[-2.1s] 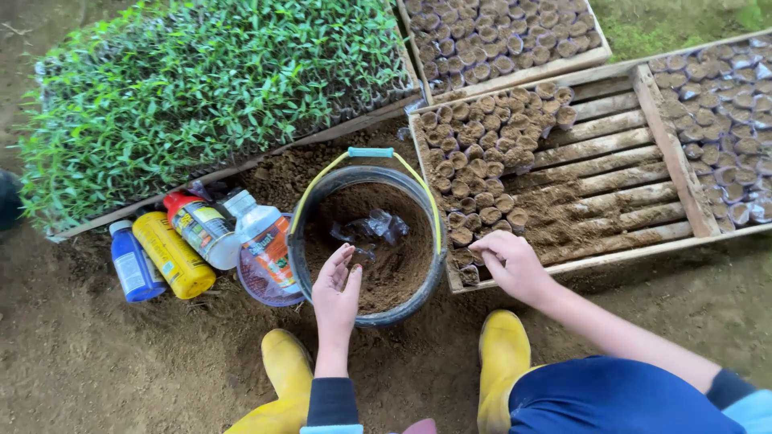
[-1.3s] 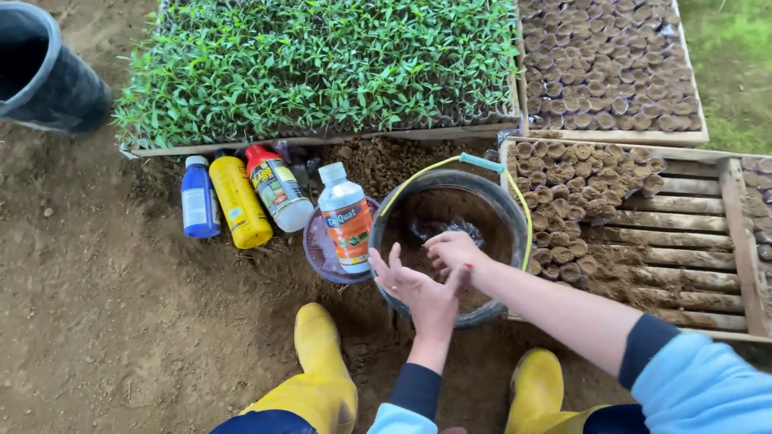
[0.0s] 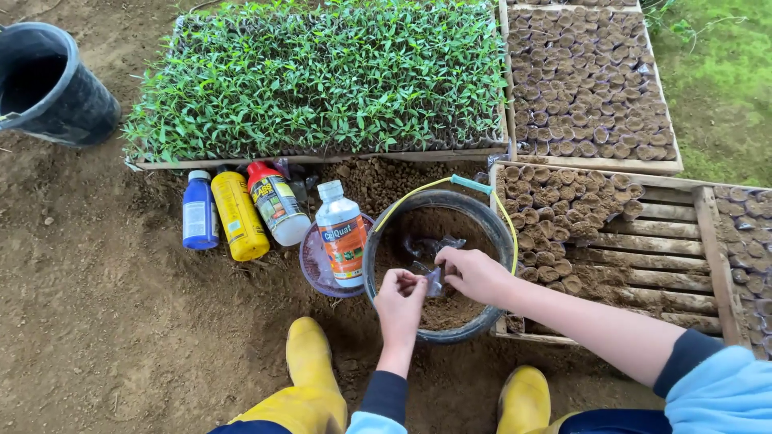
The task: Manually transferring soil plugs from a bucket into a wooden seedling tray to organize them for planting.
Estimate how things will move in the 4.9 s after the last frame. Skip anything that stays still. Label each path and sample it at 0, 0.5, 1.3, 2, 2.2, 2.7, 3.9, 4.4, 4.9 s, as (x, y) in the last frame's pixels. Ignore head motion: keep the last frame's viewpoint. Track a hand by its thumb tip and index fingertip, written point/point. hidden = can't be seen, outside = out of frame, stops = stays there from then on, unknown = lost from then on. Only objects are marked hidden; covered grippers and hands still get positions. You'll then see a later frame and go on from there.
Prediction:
small clear plastic seedling bag: (432, 282) (428, 276) (429, 277) (425, 275) (425, 271) (425, 272) (425, 274) (425, 265) (429, 279)
left hand: (423, 282)/(416, 278) (419, 277)/(420, 280) (427, 284)/(427, 270) (425, 284)/(423, 269) (423, 283)/(424, 268) stops
right hand: (448, 278)/(441, 266) (442, 321)/(433, 314) (444, 282)/(430, 269) (453, 272)/(439, 272) (449, 299)/(452, 291) (452, 310)/(447, 309) (461, 279)/(469, 268) (457, 316)/(453, 316) (447, 276)/(437, 266)

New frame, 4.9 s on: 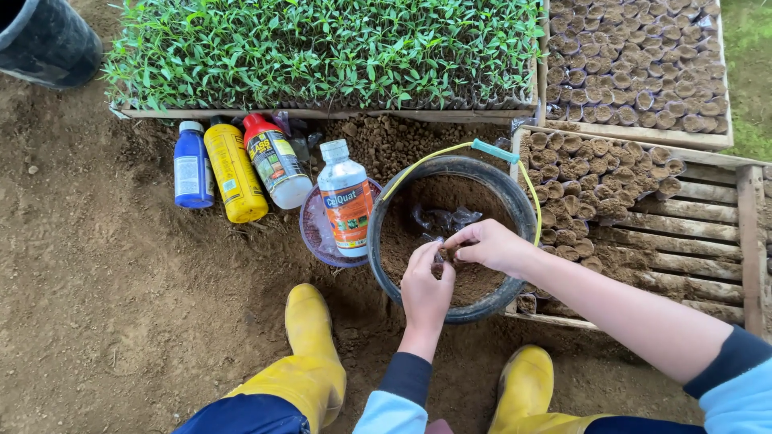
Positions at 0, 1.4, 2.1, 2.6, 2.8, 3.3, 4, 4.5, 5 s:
small clear plastic seedling bag: (438, 257) (435, 258) (443, 256) (440, 256) (438, 257) (445, 253) (414, 238) (414, 243) (434, 256)
left hand: (442, 265)/(439, 245) (441, 263)/(439, 242) (446, 265)/(444, 244) (446, 263)/(442, 244) (448, 265)/(449, 244) (450, 262)/(453, 239) (425, 241)/(413, 220) (429, 248)/(412, 222) (446, 266)/(434, 236)
right hand: (457, 255)/(447, 242) (469, 259)/(462, 256) (453, 254)/(451, 249) (466, 246)/(445, 240) (468, 244)/(448, 231) (460, 245)/(449, 244) (447, 261)/(439, 253) (438, 301)/(430, 301) (466, 255)/(457, 249)

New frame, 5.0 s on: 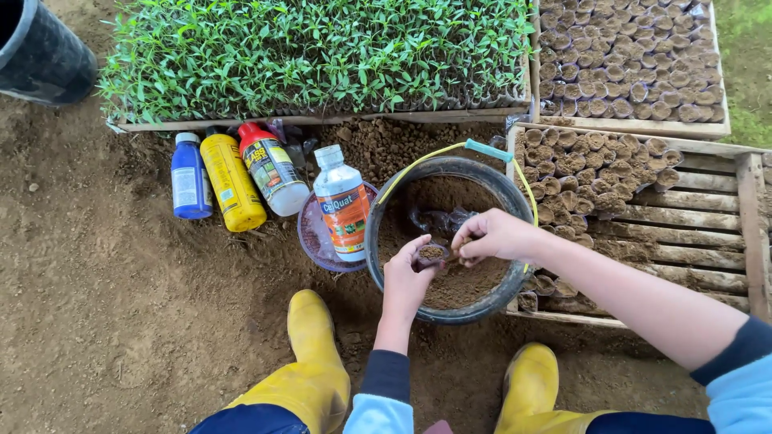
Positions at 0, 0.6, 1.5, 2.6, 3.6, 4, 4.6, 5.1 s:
left hand: (443, 266)/(431, 236) (449, 270)/(443, 246) (449, 270)/(444, 244) (447, 268)/(442, 242) (450, 266)/(442, 245) (451, 266)/(443, 242) (460, 270)/(455, 241) (456, 265)/(446, 235)
right hand: (462, 254)/(454, 248) (451, 262)/(436, 256) (455, 257)/(451, 242) (486, 243)/(483, 224) (453, 256)/(444, 240) (459, 240)/(432, 232) (448, 263)/(446, 236) (467, 238)/(467, 232)

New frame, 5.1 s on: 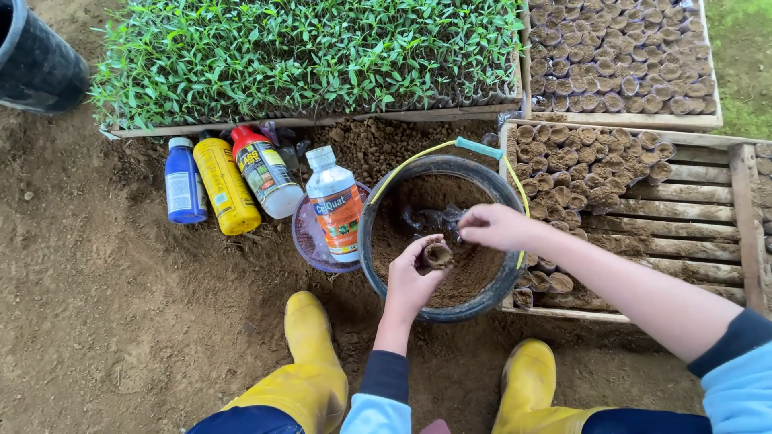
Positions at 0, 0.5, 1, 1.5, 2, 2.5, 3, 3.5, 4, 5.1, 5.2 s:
small clear plastic seedling bag: (435, 256) (435, 255) (433, 257) (439, 259) (438, 255) (441, 254) (448, 254) (454, 251) (534, 243) (529, 297) (530, 298)
left hand: (450, 263)/(439, 233) (448, 266)/(438, 232) (450, 267)/(440, 238) (459, 269)/(448, 236) (457, 266)/(448, 234) (457, 266)/(448, 234) (464, 266)/(456, 237) (460, 261)/(458, 231) (473, 290)/(457, 255) (482, 348)/(449, 296) (484, 347)/(450, 296)
right hand: (461, 236)/(461, 229) (454, 297)/(455, 295) (449, 254)/(433, 245) (435, 255)/(439, 230) (436, 252)/(444, 224) (434, 253)/(444, 229) (435, 244)/(442, 233) (438, 257)/(440, 231) (523, 258)/(527, 233) (528, 299)/(532, 296) (527, 300)/(530, 295)

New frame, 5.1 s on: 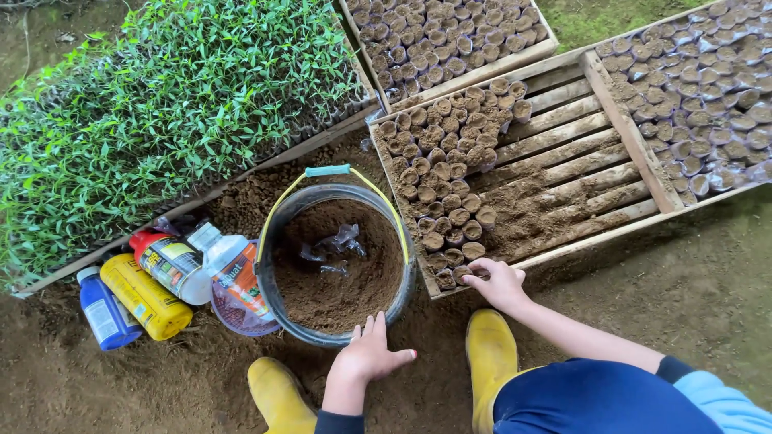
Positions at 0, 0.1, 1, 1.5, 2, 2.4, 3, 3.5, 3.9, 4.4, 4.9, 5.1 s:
small clear plastic seedling bag: hidden hidden hidden hidden (322, 256) (318, 263) (340, 268) (339, 262) (340, 267) (332, 263) (338, 264) (342, 268)
left hand: (414, 352)/(378, 313) (415, 350)/(377, 312) (347, 292)/(337, 274) (288, 280)/(298, 320) (304, 289)/(299, 298) (303, 285)/(300, 283) (346, 274)/(343, 269) (345, 272)/(342, 266) (345, 279)/(332, 268) (331, 281)/(338, 270) (335, 279)/(335, 265) (340, 281)/(340, 267)
right hand: (463, 277)/(467, 271) (460, 279)/(465, 272) (447, 242)/(460, 251) (330, 252)/(359, 255) (330, 256)/(319, 247) (325, 255)/(332, 260) (340, 263)/(342, 271) (344, 251)/(346, 259) (343, 261)/(347, 268) (394, 250)/(392, 243) (397, 300)/(392, 294) (373, 285)/(371, 285)

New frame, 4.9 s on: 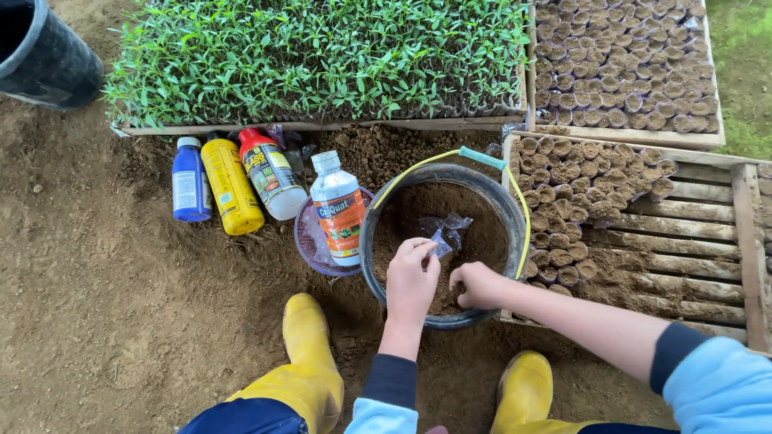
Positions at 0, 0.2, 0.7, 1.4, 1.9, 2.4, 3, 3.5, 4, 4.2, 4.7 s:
small clear plastic seedling bag: (440, 244) (438, 249) (439, 253) (440, 257) (439, 256) (436, 257) (437, 256) (443, 250) (442, 259) stops
left hand: (431, 256)/(436, 244) (432, 260)/(436, 247) (442, 266)/(443, 249) (440, 266)/(440, 248) (438, 265)/(440, 248) (430, 265)/(433, 248) (440, 264)/(441, 242) (442, 276)/(433, 227) (447, 272)/(441, 252) (455, 265)/(445, 246) (443, 269)/(439, 250)
right hand: (457, 302)/(454, 294) (460, 278)/(457, 277) (452, 263)/(448, 243) (444, 296)/(440, 282) (459, 286)/(450, 282) (452, 266)/(442, 249) (440, 256)/(448, 246) (460, 250)/(450, 241) (471, 262)/(482, 257) (450, 299)/(449, 279) (472, 253)/(460, 245)

